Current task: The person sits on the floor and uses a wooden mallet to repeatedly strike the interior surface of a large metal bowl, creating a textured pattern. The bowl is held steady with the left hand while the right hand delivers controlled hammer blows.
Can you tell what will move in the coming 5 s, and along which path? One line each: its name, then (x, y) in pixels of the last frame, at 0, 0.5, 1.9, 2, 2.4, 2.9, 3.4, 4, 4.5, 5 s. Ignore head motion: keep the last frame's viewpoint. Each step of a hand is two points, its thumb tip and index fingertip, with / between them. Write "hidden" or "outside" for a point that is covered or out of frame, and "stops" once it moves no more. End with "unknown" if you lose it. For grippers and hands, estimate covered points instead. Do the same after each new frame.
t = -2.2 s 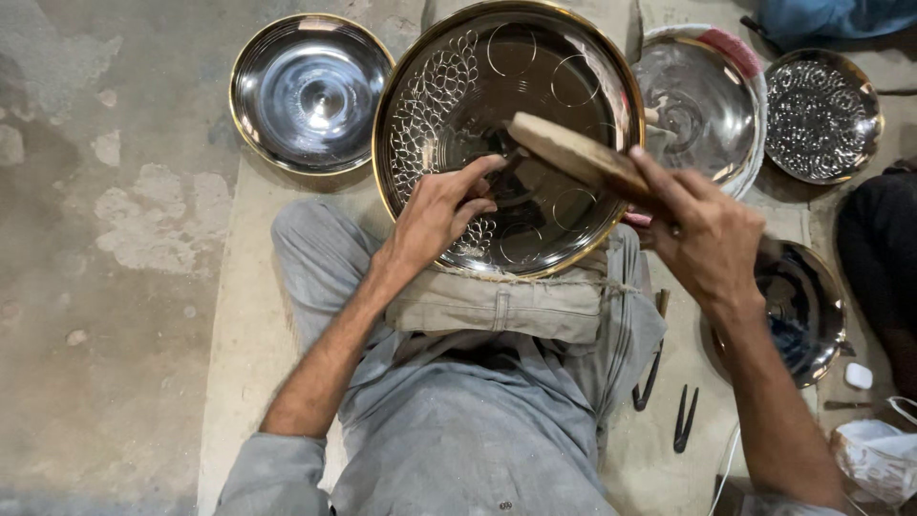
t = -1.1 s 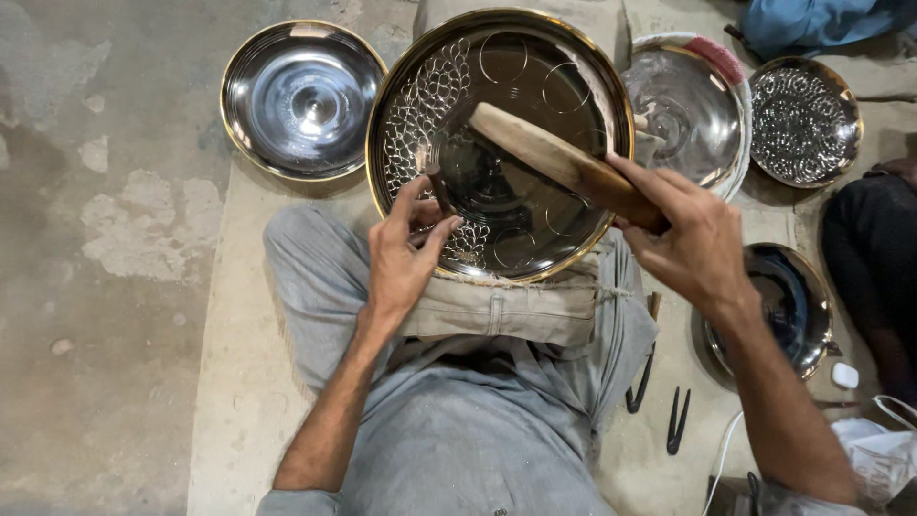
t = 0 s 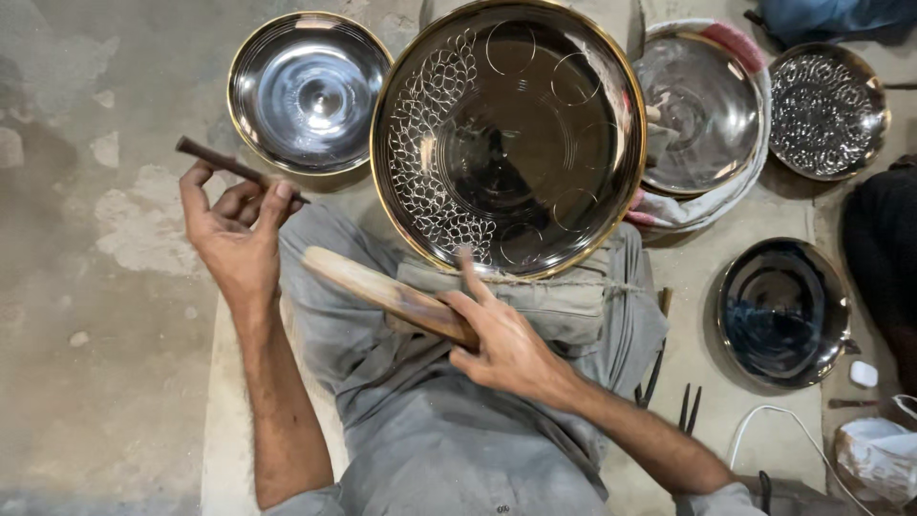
wooden mallet: (408, 304) (557, 199) (620, 145) (611, 145) (605, 138) (609, 141) (619, 148) (632, 218) (633, 190) (627, 163)
dark metal chisel: (241, 171) (417, 211) (459, 210) (459, 208) (458, 208) (467, 200) (496, 191) (504, 205) (473, 196) (463, 205)
left hand: (282, 186)/(217, 159) (449, 223)/(414, 181) (488, 227)/(462, 189) (488, 228)/(458, 189) (485, 226)/(455, 191) (490, 226)/(463, 184) (497, 226)/(497, 177) (503, 231)/(510, 183) (489, 224)/(465, 179) (484, 225)/(464, 180)
right hand: (460, 356)/(442, 299) (580, 269)/(578, 200) (627, 175)/(590, 116) (627, 192)/(589, 129) (620, 167)/(583, 108) (629, 169)/(596, 109) (648, 212)/(643, 144) (658, 267)/(651, 200) (630, 207)/(615, 160) (621, 180)/(595, 128)

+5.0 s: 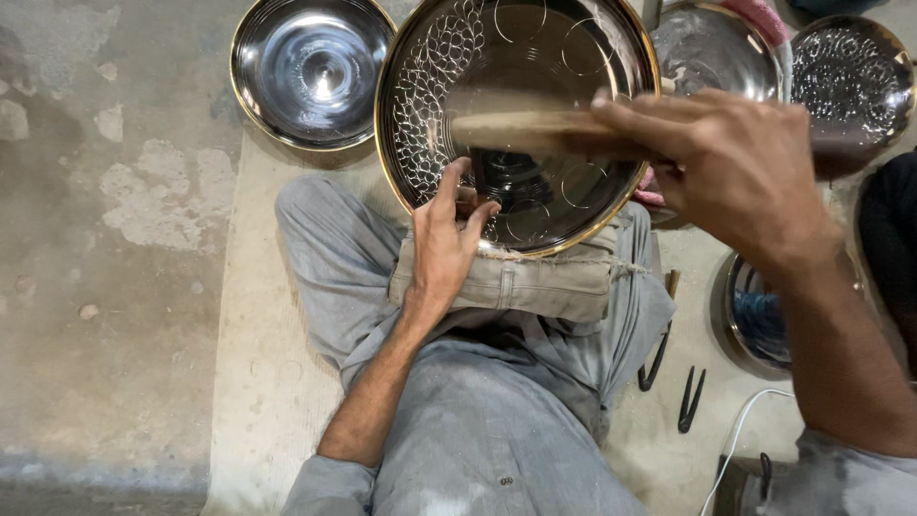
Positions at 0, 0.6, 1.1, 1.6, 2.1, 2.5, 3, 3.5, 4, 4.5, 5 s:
wooden mallet: (638, 139) (757, 171) (717, 134) (698, 176) (658, 179) (714, 153) (709, 164) (703, 168) (677, 184) (718, 260) (648, 212)
dark metal chisel: (468, 183) (495, 149) (546, 152) (551, 161) (552, 164) (559, 161) (555, 164) (545, 163) (544, 163) (559, 169) (561, 185)
left hand: (490, 204)/(470, 157) (507, 179)/(495, 120) (543, 182)/(565, 130) (544, 190)/(575, 139) (547, 194)/(576, 139) (546, 192)/(573, 140) (538, 193)/(564, 143) (530, 195)/(554, 144) (528, 197)/(552, 146) (528, 198)/(567, 154) (530, 205)/(577, 172)
right hand: (631, 157)/(605, 102) (624, 235)/(666, 177) (677, 229)/(719, 166) (702, 226)/(717, 168) (696, 230)/(709, 172) (688, 233)/(713, 170) (685, 231)/(698, 168) (691, 219)/(699, 154) (689, 231)/(701, 161) (611, 274)/(629, 263) (650, 245)/(683, 231)

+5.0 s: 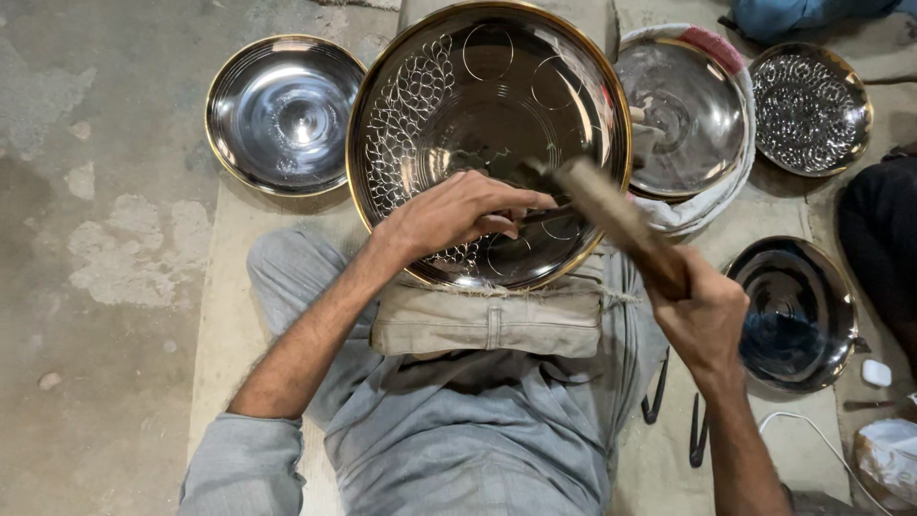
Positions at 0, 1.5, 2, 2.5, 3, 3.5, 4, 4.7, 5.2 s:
wooden mallet: (633, 236) (645, 188) (689, 190) (666, 293) (628, 284) (621, 288) (672, 258) (636, 185) (609, 158)
dark metal chisel: (545, 215) (507, 188) (543, 201) (557, 229) (553, 253) (543, 258) (548, 227) (500, 194) (463, 195)
left hand: (515, 237)/(559, 202) (505, 224)/(508, 168) (520, 235)/(546, 184) (520, 244)/(559, 210) (522, 238)/(566, 235) (513, 244)/(561, 245) (512, 243)/(551, 205) (494, 223)/(499, 170) (485, 225)/(458, 178)
right hand: (640, 270)/(670, 253) (685, 228)/(669, 150) (657, 269)/(679, 232) (641, 301)/(657, 273) (633, 288)/(649, 281) (635, 290)/(659, 279) (648, 278)/(669, 258) (679, 216)/(675, 148) (662, 186)/(632, 120)

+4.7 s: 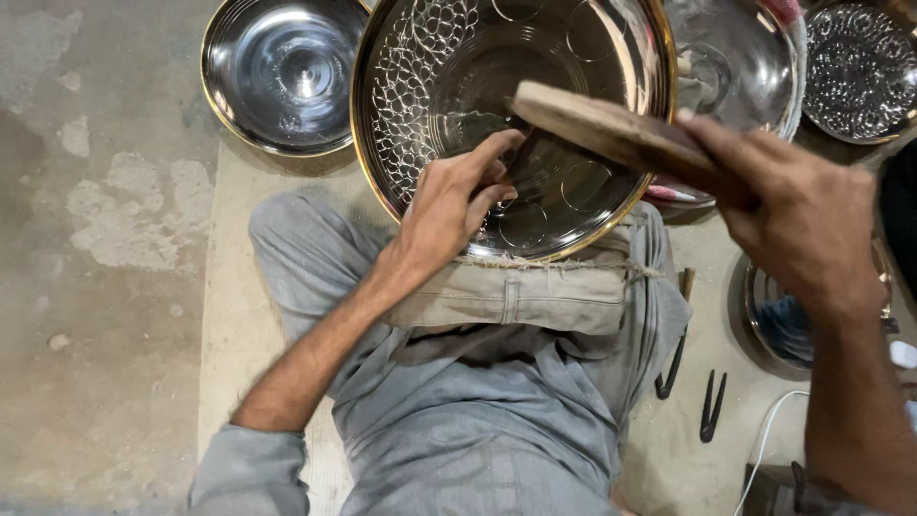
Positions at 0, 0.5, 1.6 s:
wooden mallet: (666, 151) (640, 119) (737, 147)
dark metal chisel: (517, 158) (477, 158) (551, 165)
left hand: (510, 189)/(517, 131) (499, 191)/(472, 139) (532, 202)/(555, 140)
right hand: (712, 185)/(716, 108) (697, 151)/(670, 75) (695, 222)/(718, 185)

